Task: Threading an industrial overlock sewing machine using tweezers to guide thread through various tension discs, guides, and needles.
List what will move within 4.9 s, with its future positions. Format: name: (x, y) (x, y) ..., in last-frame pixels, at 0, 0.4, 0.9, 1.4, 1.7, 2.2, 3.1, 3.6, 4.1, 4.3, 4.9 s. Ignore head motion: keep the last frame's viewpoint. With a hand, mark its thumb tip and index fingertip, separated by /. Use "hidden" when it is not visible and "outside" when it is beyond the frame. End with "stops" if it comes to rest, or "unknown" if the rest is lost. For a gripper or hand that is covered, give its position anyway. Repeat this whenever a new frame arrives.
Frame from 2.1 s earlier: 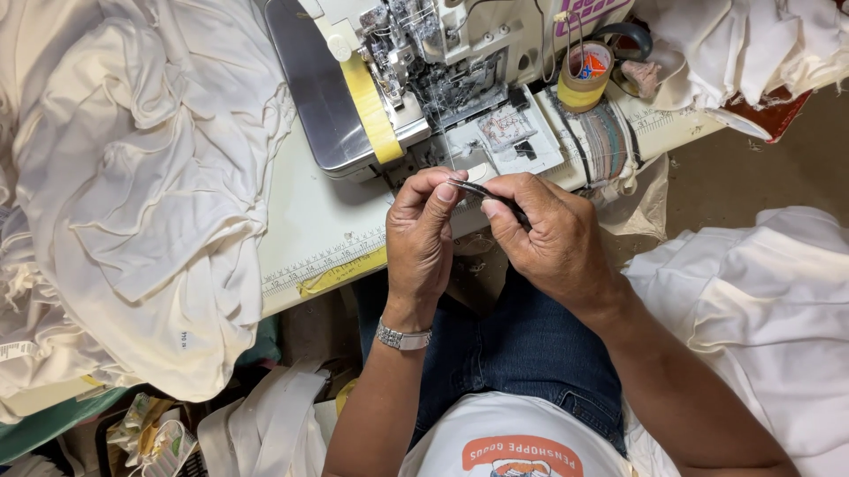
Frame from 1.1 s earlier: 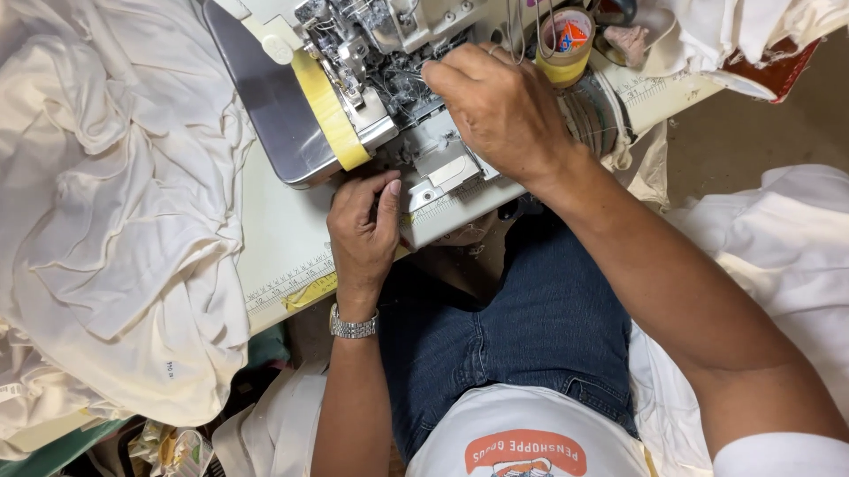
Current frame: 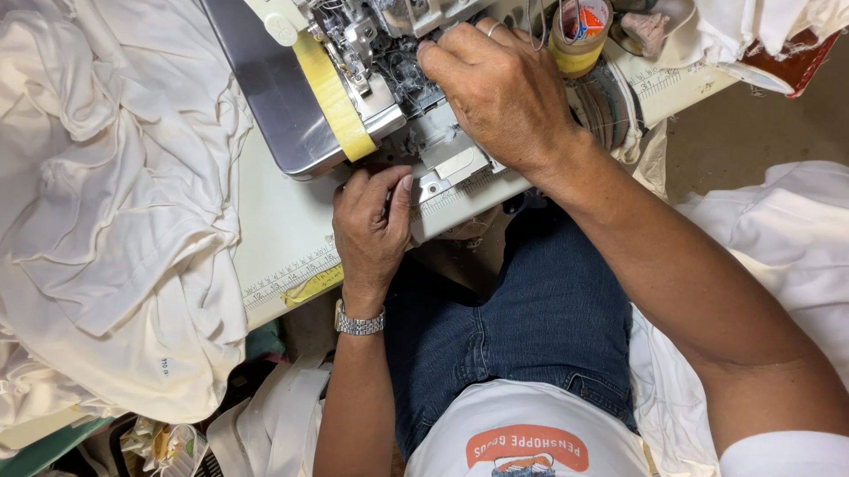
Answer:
metal tweezers: (414, 48) (413, 47) (416, 49) (417, 51) (417, 50) (417, 50) (414, 50) (411, 50) (419, 52) (415, 52) (471, 120)
right hand: (449, 55)/(443, 71) (448, 56)/(441, 66) (444, 60)/(434, 63) (444, 63)/(431, 61) (446, 61)/(435, 64) (445, 59)/(433, 62) (443, 59)/(435, 67) (435, 55)/(428, 62) (447, 58)/(439, 64) (446, 57)/(444, 71) (469, 121)/(468, 121)

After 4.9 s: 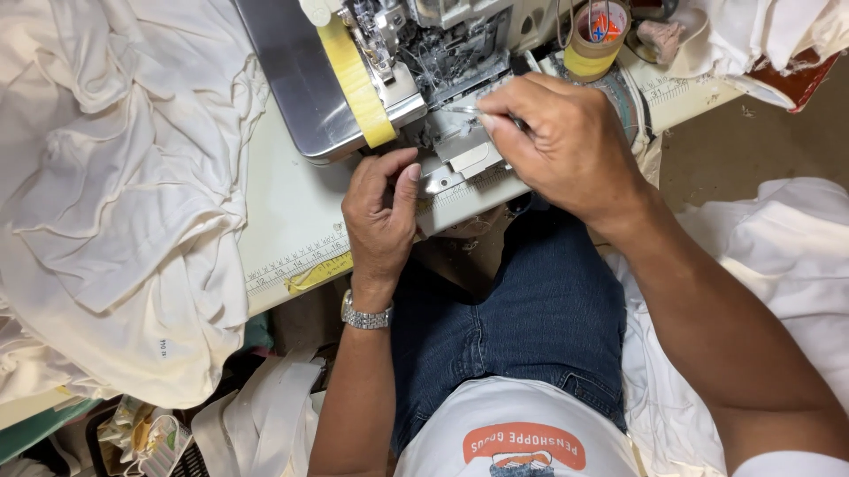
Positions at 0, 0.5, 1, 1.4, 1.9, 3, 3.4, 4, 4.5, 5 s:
metal tweezers: (488, 114) (492, 146) (496, 155) (488, 151) (446, 43) (431, 43) (427, 43) (429, 43) (436, 63) (442, 67)
left hand: (417, 169)/(415, 153) (459, 151)/(465, 138) (458, 158)/(466, 154) (459, 161)/(457, 138) (414, 164)/(408, 171) (415, 166)/(418, 157) stops
right hand: (486, 114)/(485, 114) (499, 149)/(492, 142) (499, 162)/(493, 144) (499, 155)/(493, 145) (470, 35)/(462, 41) (451, 54)/(445, 51) (450, 57)/(445, 56) (456, 54)/(446, 55) (443, 58)/(438, 47) (453, 66)/(455, 73)

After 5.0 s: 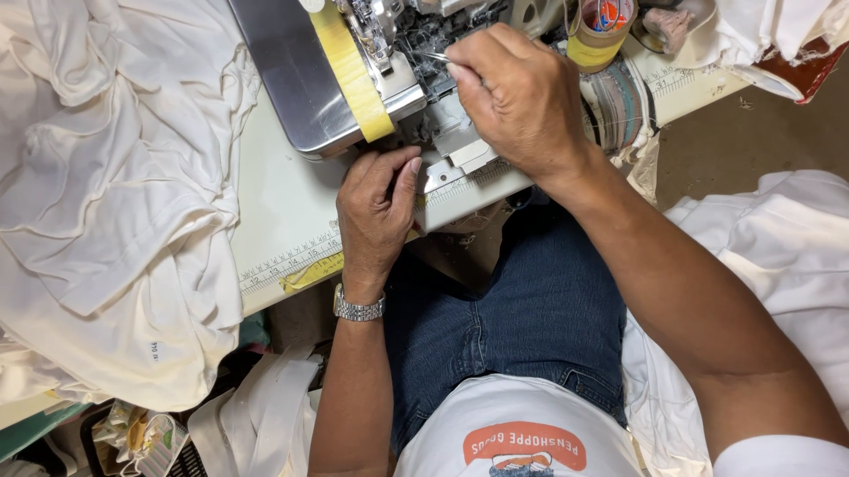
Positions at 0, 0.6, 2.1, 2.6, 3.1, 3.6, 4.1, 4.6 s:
metal tweezers: (443, 58) (491, 157) hidden hidden hidden (515, 163) (478, 160) (488, 154)
white sewing thread: hidden (437, 126) (434, 115) (436, 119) (437, 117) (449, 105) stops
left hand: (417, 162)/(419, 150) (431, 159)/(420, 129) (435, 153)/(440, 149) (437, 155)/(440, 152) (438, 153)/(441, 147) (470, 153)/(476, 149) (430, 142)/(452, 129) (436, 145)/(467, 127)
right hand: (455, 57)/(457, 64) (495, 163)/(490, 162) unknown

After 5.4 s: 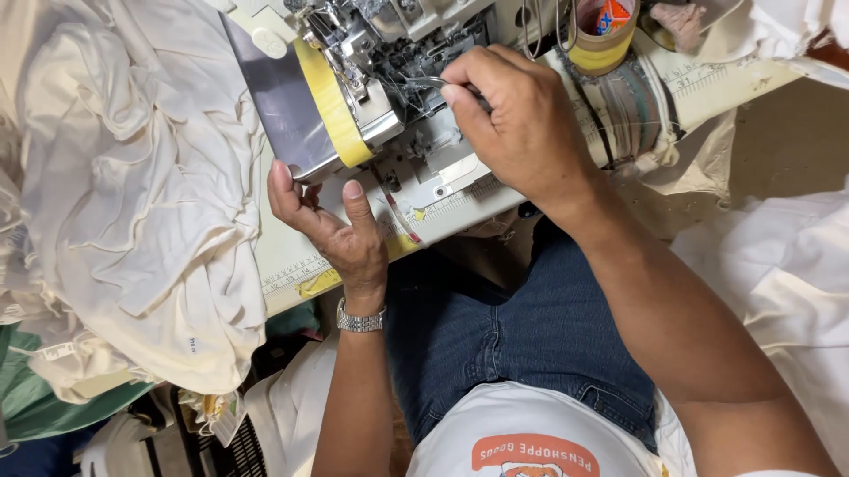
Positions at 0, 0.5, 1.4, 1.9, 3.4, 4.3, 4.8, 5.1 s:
metal tweezers: (448, 83) (423, 74) (411, 71) (408, 68) (403, 68) (496, 161) (496, 168) (488, 174)
white sewing thread: (409, 87) hidden hidden hidden hidden (414, 115) (418, 125) (422, 127)
left hand: (344, 187)/(278, 168) (342, 190)/(279, 170) (341, 188)/(279, 169) (341, 190)/(278, 170) (340, 188)/(278, 170) (435, 182)/(408, 146) (449, 173)/(456, 164) (449, 176)/(455, 169)
right hand: (449, 86)/(455, 97) (425, 77)/(435, 89) (420, 73)/(427, 82) (418, 73)/(425, 81) (414, 72)/(422, 79) (507, 163)/(506, 154) (500, 177)/(502, 162) (491, 180)/(489, 163)

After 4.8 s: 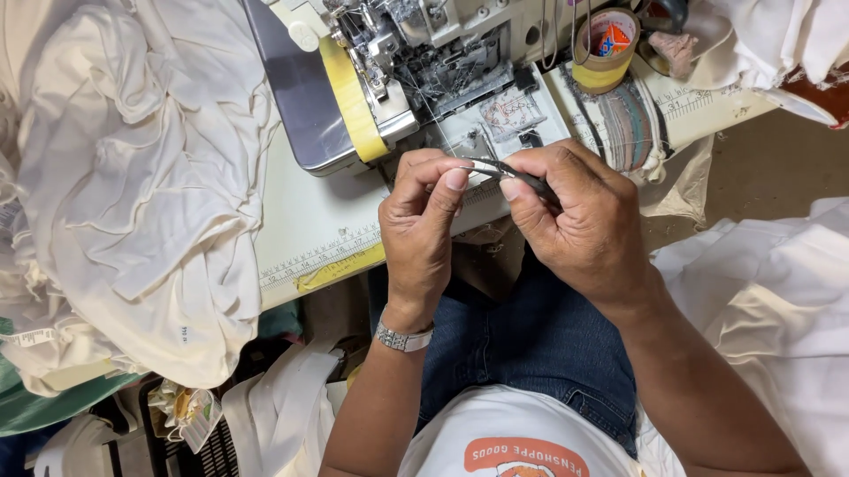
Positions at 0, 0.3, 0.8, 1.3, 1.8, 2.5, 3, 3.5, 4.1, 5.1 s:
metal tweezers: (507, 171) (499, 176) (493, 179) (484, 177) (540, 98) (433, 82) (426, 77) (427, 74) (423, 73) (422, 65)
white sewing thread: (435, 126) (438, 128) (437, 129) (437, 133) (471, 94) hidden hidden hidden hidden hidden
left hand: (461, 174)/(468, 166) (460, 177)/(466, 171) (459, 175)/(467, 170) (462, 180)/(460, 158) (396, 183)/(402, 170) (400, 182)/(404, 177) stops
right hand: (510, 179)/(512, 166) (502, 181)/(500, 166) (497, 182)/(495, 169) (499, 180)/(493, 175) (548, 101)/(549, 104) (438, 82)/(442, 89) (433, 80)/(438, 85) (436, 79)/(440, 85) (432, 77)/(437, 83) (425, 75)/(436, 74)

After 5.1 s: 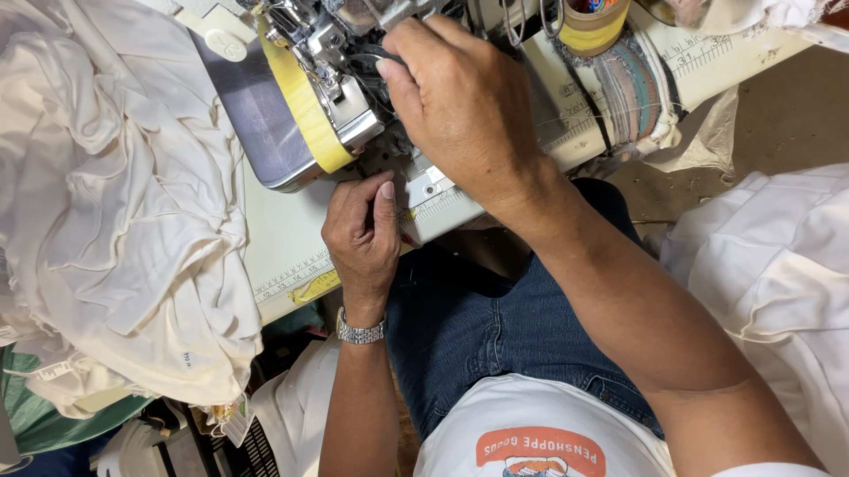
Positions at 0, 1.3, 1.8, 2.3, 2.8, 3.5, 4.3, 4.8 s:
metal tweezers: (381, 54) (451, 71) (448, 75) (389, 69) (447, 178) (468, 359) (468, 154) (545, 209)
white sewing thread: hidden (389, 61) (371, 67) (359, 70) (399, 155) (422, 241) (421, 232) (445, 186)
left hand: (385, 185)/(391, 177) (387, 188)/(391, 178) (389, 189)/(391, 180) (388, 190)/(391, 181) (384, 186)/(387, 168) (422, 188)/(425, 170) (452, 255)/(458, 236) (441, 216)/(456, 204)
right hand: (386, 65)/(398, 62) (449, 85)/(455, 75) (454, 88)/(454, 69) (398, 75)/(395, 62) (461, 172)/(452, 176) (474, 361)/(471, 346) (434, 192)/(429, 168) (502, 237)/(497, 208)

